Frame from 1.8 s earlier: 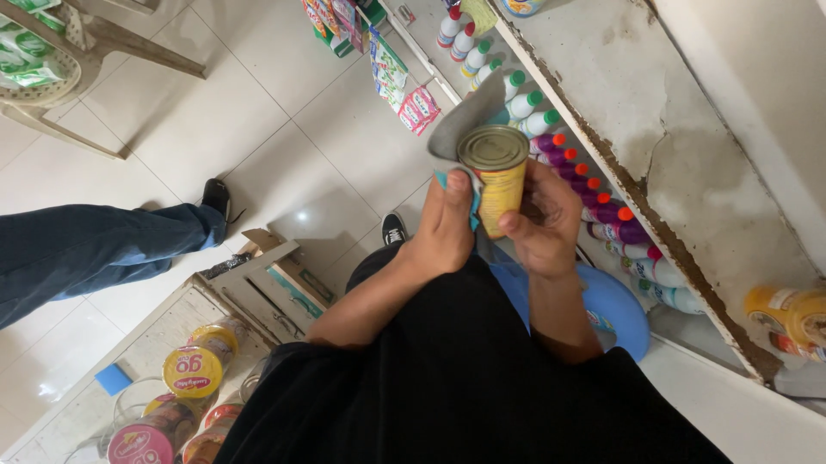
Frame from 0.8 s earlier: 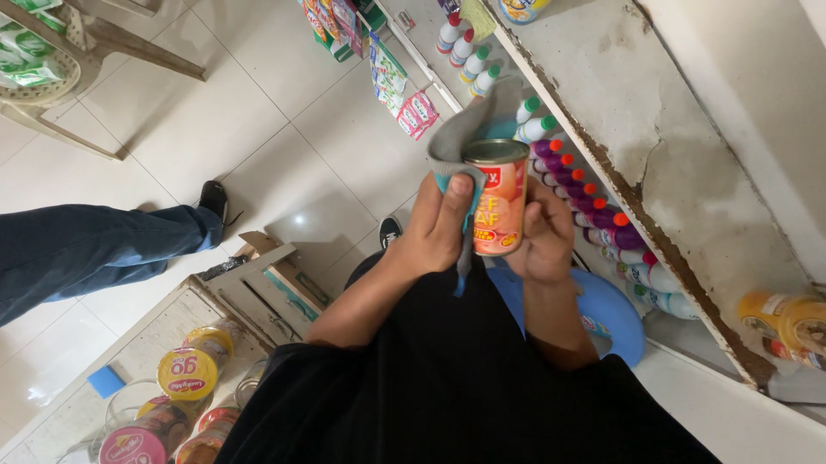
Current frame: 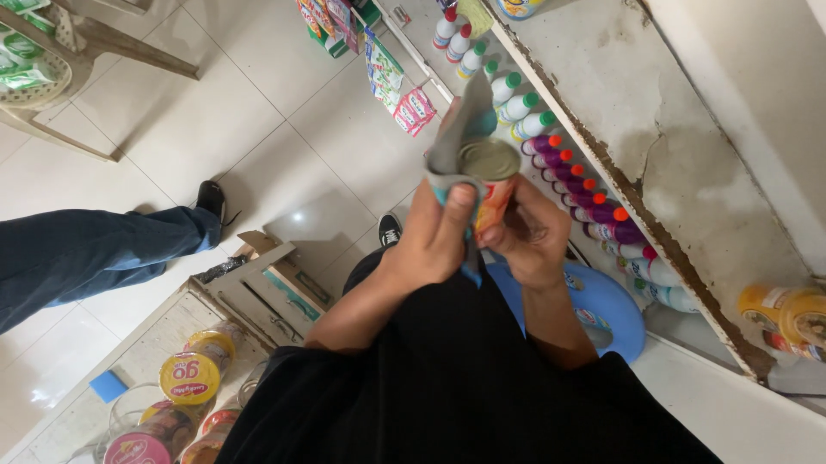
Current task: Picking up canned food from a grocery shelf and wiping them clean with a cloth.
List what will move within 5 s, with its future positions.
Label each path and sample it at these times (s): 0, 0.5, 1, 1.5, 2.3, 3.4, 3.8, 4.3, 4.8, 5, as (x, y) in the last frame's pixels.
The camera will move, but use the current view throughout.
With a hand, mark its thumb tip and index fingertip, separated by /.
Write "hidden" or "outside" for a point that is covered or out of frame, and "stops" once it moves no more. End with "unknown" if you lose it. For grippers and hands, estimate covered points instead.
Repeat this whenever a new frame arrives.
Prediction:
orange and yellow Holiday food can: (492, 183) (533, 149) (542, 145) (526, 167) (504, 179) (517, 177) (519, 169) (516, 178) (504, 181) (526, 164)
grey and turquoise cloth: (456, 152) (494, 163) (497, 165) (479, 171) (458, 155) (467, 165) (466, 164) (466, 163) (458, 159) (469, 167)
left hand: (464, 194)/(469, 148) (516, 206)/(498, 129) (509, 206)/(506, 119) (486, 205)/(489, 123) (461, 194)/(484, 203) (472, 197)/(491, 204) (469, 195)/(489, 213) (472, 198)/(495, 183) (471, 190)/(488, 194) (479, 202)/(492, 203)
right hand: (479, 237)/(486, 200) (513, 203)/(529, 151) (538, 199)/(534, 149) (510, 217)/(513, 159) (493, 221)/(513, 163) (510, 219)/(526, 154) (510, 211)/(536, 151) (507, 219)/(528, 155) (491, 226)/(515, 165) (512, 209)/(532, 146)

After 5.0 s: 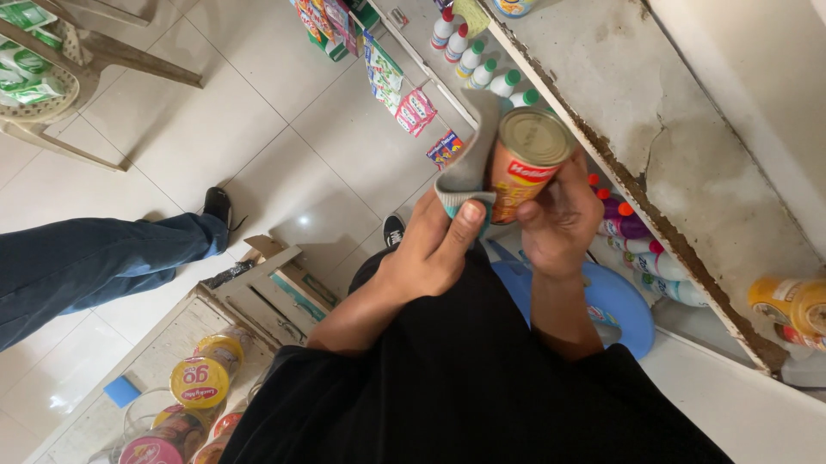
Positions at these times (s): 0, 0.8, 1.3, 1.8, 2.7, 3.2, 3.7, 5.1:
orange and yellow Holiday food can: (527, 162) (526, 160) (517, 169) (515, 176) (499, 167) (486, 182) (469, 175) (480, 178)
grey and turquoise cloth: (469, 168) (483, 159) (480, 161) (474, 185) (465, 186) (455, 197) (454, 200) (458, 193)
left hand: (480, 202)/(493, 202) (489, 207)/(491, 136) (495, 201)/(482, 116) (505, 214)/(497, 120) (503, 209)/(473, 105) (508, 227)/(452, 103) (504, 215)/(460, 119) (493, 205)/(467, 128)
right hand: (515, 208)/(533, 144) (514, 206)/(536, 150) (501, 218)/(527, 154) (499, 229)/(522, 164) (498, 220)/(516, 164) (493, 229)/(499, 187) (481, 220)/(497, 174) (472, 239)/(489, 180)

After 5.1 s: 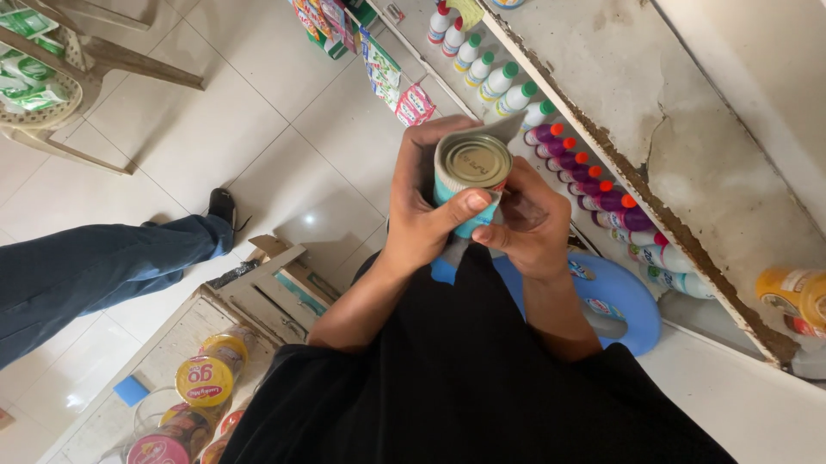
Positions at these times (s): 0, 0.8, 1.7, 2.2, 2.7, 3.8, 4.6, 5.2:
orange and yellow Holiday food can: (474, 174) (485, 165) (483, 181) (505, 165) (508, 175) (487, 164) (486, 172) (481, 179)
grey and turquoise cloth: (450, 189) (457, 175) (458, 176) (475, 174) (485, 175) (466, 167) (467, 167) (459, 188)
left hand: (486, 201)/(459, 124) (494, 192)/(472, 112) (466, 173)/(485, 150) (500, 188)/(490, 122) (500, 174)/(504, 124) (490, 174)/(476, 106) (477, 163)/(481, 112) (461, 162)/(485, 137)
right hand: (468, 236)/(484, 176) (466, 234)/(490, 173) (498, 229)/(502, 180) (496, 227)/(508, 191) (509, 227)/(503, 173) (476, 229)/(504, 168) (502, 214)/(492, 182) (471, 238)/(487, 179)

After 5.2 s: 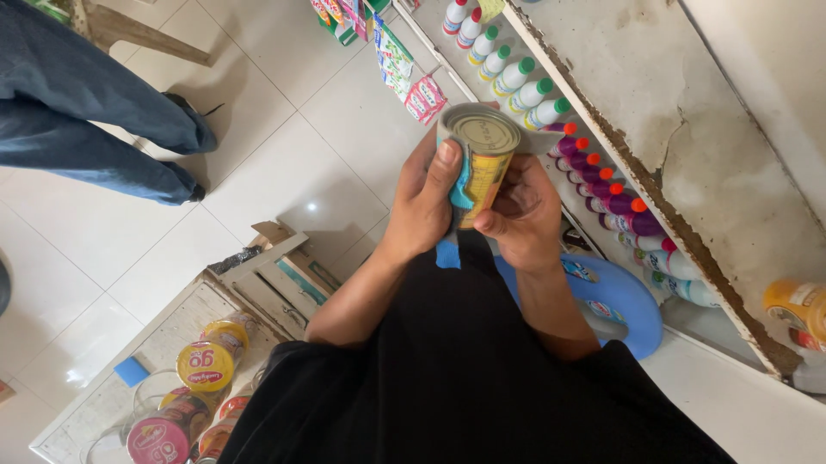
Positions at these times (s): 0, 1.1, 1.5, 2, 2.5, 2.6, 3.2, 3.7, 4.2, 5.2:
orange and yellow Holiday food can: (481, 165) (517, 116) (521, 110) (540, 87) (576, 95) (583, 94) (593, 82) (589, 82) (598, 82) (590, 76)
grey and turquoise cloth: (457, 171) (501, 115) (502, 111) (528, 89) (567, 91) (576, 91) (591, 85) (579, 85) (601, 82) (589, 81)
left hand: (459, 144)/(487, 120) (505, 100)/(525, 71) (497, 74)/(531, 62) (522, 74)/(530, 43) (568, 64)/(596, 44) (574, 67)/(604, 41) (589, 73)/(607, 48) (574, 75)/(597, 47) (601, 79)/(615, 43) (587, 71)/(597, 44)
right hand: (470, 226)/(489, 166) (511, 184)/(513, 134) (529, 166)/(517, 130) (536, 165)/(541, 93) (579, 154)/(565, 119) (587, 148)/(570, 120) (594, 152)/(586, 102) (601, 132)/(585, 94) (587, 158)/(591, 97) (580, 141)/(585, 87)

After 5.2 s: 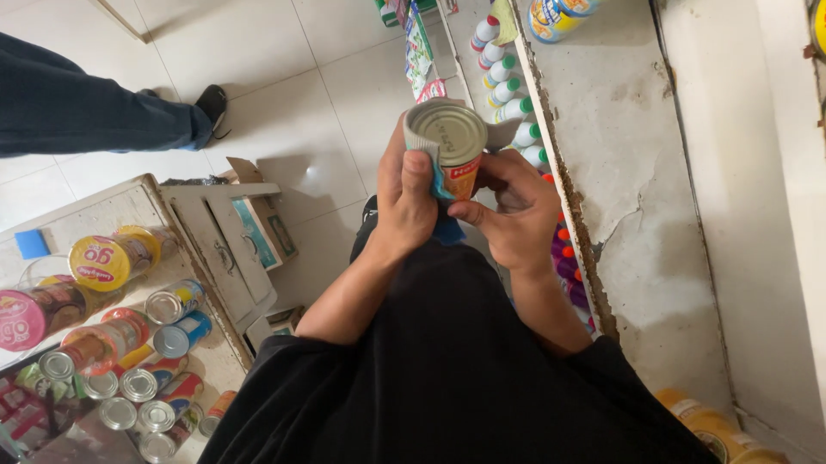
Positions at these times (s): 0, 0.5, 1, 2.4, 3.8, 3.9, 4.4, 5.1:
orange and yellow Holiday food can: (453, 153) (457, 157) (436, 148) (428, 158) (337, 164) (335, 157) (397, 162) (384, 175)
grey and turquoise cloth: (430, 160) (427, 163) (410, 152) (397, 166) (287, 175) (285, 168) (358, 164) (341, 188)
left hand: (416, 151)/(456, 128) (407, 140)/(456, 147) (397, 140)/(436, 128) (393, 162)/(420, 112) (282, 171)/(297, 120) (293, 170)/(295, 114) (342, 158)/(374, 125) (330, 188)/(350, 132)
right hand: (444, 209)/(466, 160) (454, 224)/(471, 178) (444, 202)/(457, 157) (423, 217)/(442, 163) (378, 176)/(357, 153) (385, 178)/(361, 137) (434, 186)/(416, 156) (423, 204)/(406, 163)

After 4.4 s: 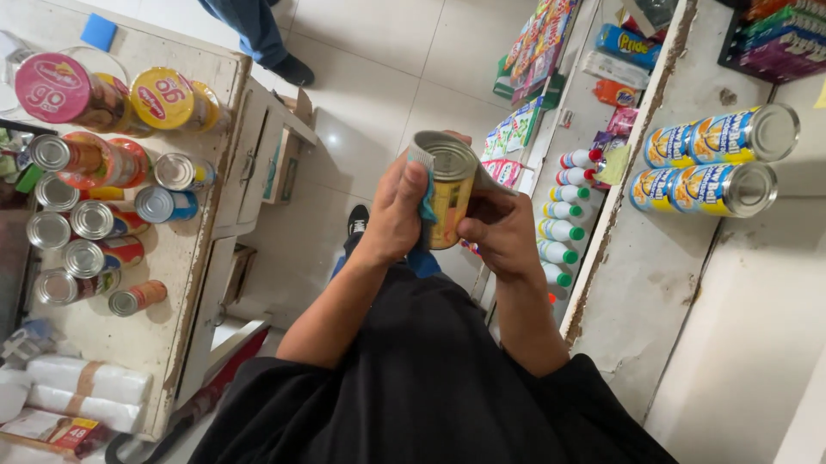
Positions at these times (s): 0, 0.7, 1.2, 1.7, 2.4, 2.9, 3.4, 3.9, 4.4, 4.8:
orange and yellow Holiday food can: (447, 193) (430, 195) (366, 184) (365, 228) (329, 249) (286, 288) (299, 292) (293, 283) (277, 284) (318, 262)
grey and turquoise cloth: (425, 174) (397, 181) (326, 179) (321, 211) (273, 259) (225, 316) (232, 318) (237, 299) (220, 309) (266, 263)
left hand: (421, 161)/(458, 154) (393, 175)/(436, 144) (341, 190)/(359, 132) (297, 208)/(343, 155) (243, 278)/(308, 206) (229, 345)/(260, 263) (213, 328)/(270, 272) (217, 325)/(275, 248) (213, 329)/(262, 254) (241, 255)/(299, 243)
right hand: (455, 233)/(457, 199) (435, 239)/(445, 197) (382, 239)/(390, 179) (394, 235)/(377, 201) (371, 277)/(360, 231) (326, 331)/(314, 262) (343, 314)/(323, 261) (336, 314)/(320, 266) (323, 319)/(318, 255) (351, 285)/(343, 249)

